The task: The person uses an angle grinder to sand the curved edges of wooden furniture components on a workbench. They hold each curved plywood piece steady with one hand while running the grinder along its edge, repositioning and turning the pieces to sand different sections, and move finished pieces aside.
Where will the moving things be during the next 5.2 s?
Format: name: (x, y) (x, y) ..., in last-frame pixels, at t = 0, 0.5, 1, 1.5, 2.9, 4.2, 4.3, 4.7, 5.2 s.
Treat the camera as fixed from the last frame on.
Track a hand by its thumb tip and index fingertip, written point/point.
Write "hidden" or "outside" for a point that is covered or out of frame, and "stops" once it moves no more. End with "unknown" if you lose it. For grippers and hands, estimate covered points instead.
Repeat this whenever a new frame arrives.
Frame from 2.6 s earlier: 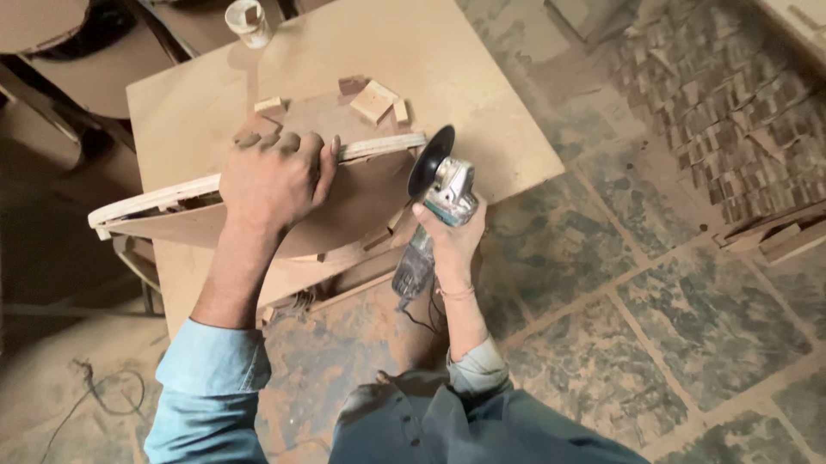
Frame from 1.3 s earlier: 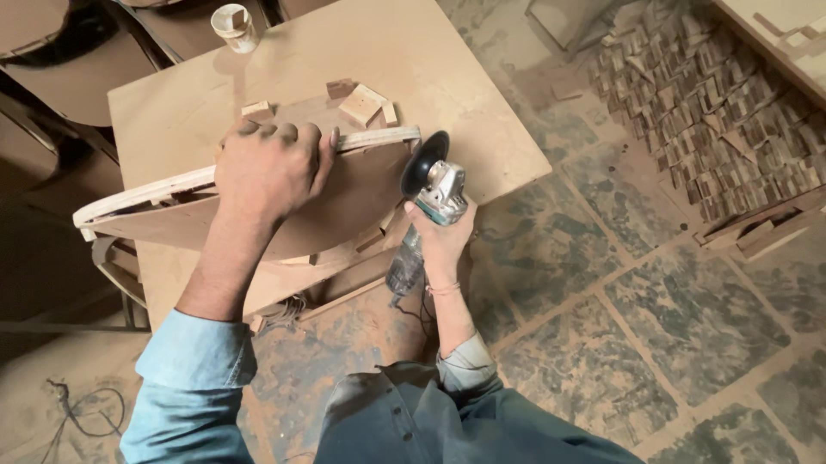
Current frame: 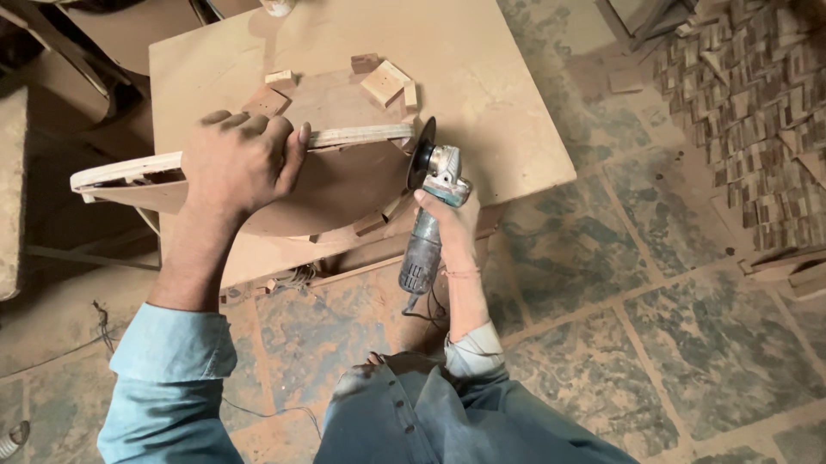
angle grinder: (434, 200) (419, 199) (402, 207) (426, 216) (369, 221) (388, 230) (390, 231) (419, 239) (404, 246)
curved plywood chair frame: (310, 161) (290, 163) (273, 168) (277, 170) (235, 188) (205, 176) (205, 175) (189, 180) (210, 182)
left hand: (300, 126)/(274, 145) (289, 128)/(263, 141) (289, 128)/(262, 143) (292, 127)/(263, 144) (175, 146)/(175, 167) (182, 137)/(176, 157) (184, 140)/(173, 158) (139, 152)/(129, 172) (158, 161)/(150, 175)
right hand: (420, 194)/(436, 183) (406, 196)/(430, 186) (387, 199)/(428, 188) (412, 199)/(441, 195) (348, 226)/(384, 200) (372, 220)/(391, 209) (376, 224)/(393, 215) (405, 230)/(428, 218) (387, 232)/(411, 220)

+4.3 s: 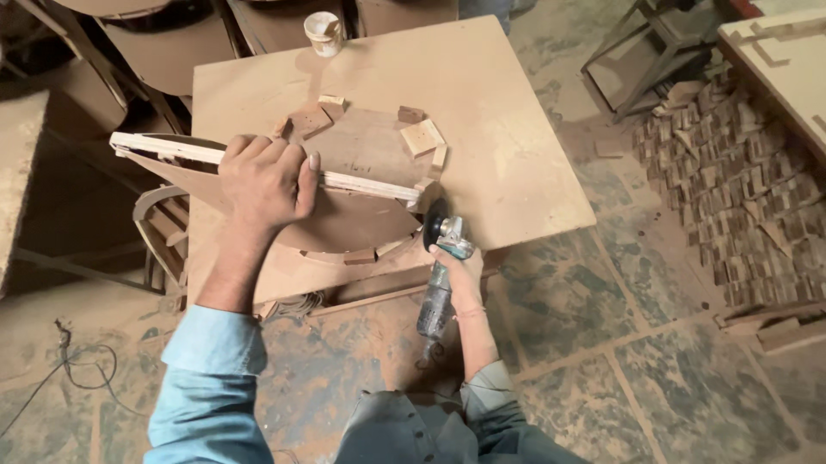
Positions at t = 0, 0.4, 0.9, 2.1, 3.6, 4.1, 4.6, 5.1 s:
angle grinder: (444, 258) (476, 266) (460, 272) (457, 376) (426, 359) (408, 362) (432, 344) (430, 347)
curved plywood chair frame: (320, 186) (296, 190) (311, 194) (332, 305) (343, 298) (328, 301) (350, 294) (360, 280)
left hand: (309, 152)/(293, 167) (258, 160)/(242, 178) (270, 170)/(257, 183) (324, 356)/(251, 350) (337, 335)/(266, 331) (330, 337)/(259, 329) (331, 334)/(267, 324) (328, 334)/(281, 302)
right hand: (433, 250)/(446, 243) (464, 256)/(484, 247) (446, 258)/(465, 248) (451, 363)/(473, 362) (417, 347)/(438, 344) (405, 345)/(428, 346) (427, 332)/(438, 331) (425, 334)/(441, 332)

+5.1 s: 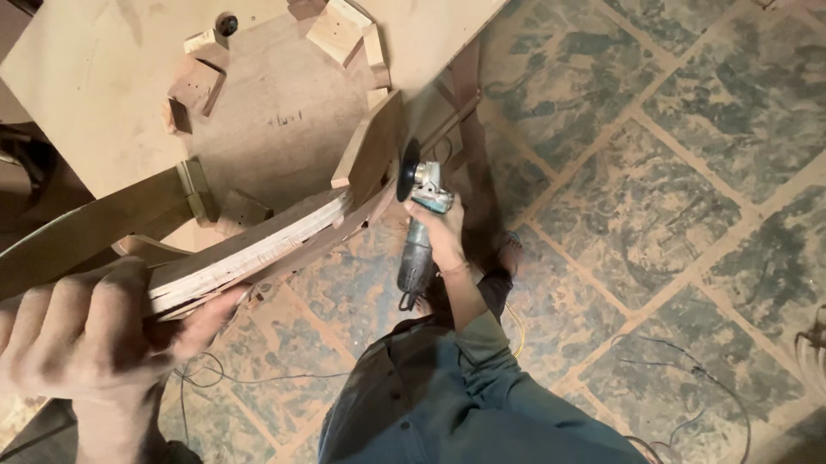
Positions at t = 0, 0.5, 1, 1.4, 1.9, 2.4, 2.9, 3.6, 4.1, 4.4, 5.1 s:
angle grinder: (422, 215) (423, 220) (431, 206) (426, 239) (433, 211) (428, 221) (421, 217) (428, 207) (426, 123) (294, 122) (112, 143)
curved plywood chair frame: (232, 206) (243, 195) (244, 205) (240, 210) (230, 211) (217, 233) (221, 245) (190, 260) (43, 247) (25, 252) outside
left hand: (231, 298)/(135, 300) (217, 292)/(133, 284) (218, 297)/(141, 290) (216, 296)/(133, 296) (229, 291)/(128, 303) (226, 296)/(123, 324) (227, 293)/(123, 337) (213, 289)/(98, 336) (19, 287)/outside outside outside
right hand: (408, 205)/(427, 192) (406, 215)/(419, 198) (418, 193)/(421, 189) (408, 240)/(426, 208) (419, 208)/(427, 191) (411, 221)/(425, 196) (406, 207)/(415, 198) (409, 189)/(418, 181) (411, 147)/(415, 103) (316, 163)/(251, 95) (150, 184)/(55, 121)

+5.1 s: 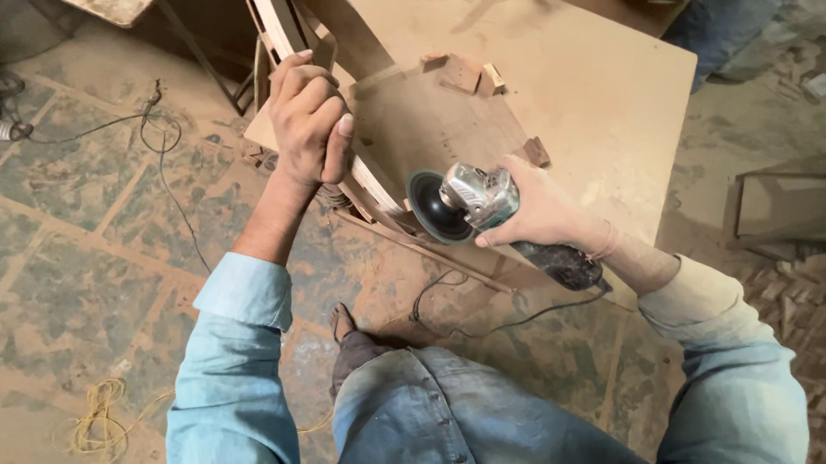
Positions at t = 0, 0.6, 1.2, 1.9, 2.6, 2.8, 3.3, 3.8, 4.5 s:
angle grinder: (493, 213) (473, 214) (482, 224) (491, 226) (516, 241) (501, 228) (524, 257) (494, 262) (508, 228)
curved plywood chair frame: (381, 135) (349, 148) (368, 160) (383, 144) (425, 152) (420, 134) (435, 127) (447, 141) (434, 139)
left hand: (354, 120)/(340, 114) (331, 131)/(317, 126) (348, 148)/(336, 143) (359, 141)/(348, 134) (394, 144)/(382, 139) (388, 137)/(377, 130) (386, 131)/(380, 127) (387, 138)/(377, 138) (377, 137)/(373, 132)
right hand: (482, 241)/(489, 176) (464, 249)/(472, 183) (472, 256)/(483, 187) (483, 255)/(492, 191) (503, 260)/(512, 207) (491, 253)/(500, 196) (507, 259)/(516, 235) (481, 289)/(507, 241) (496, 242)/(507, 204)

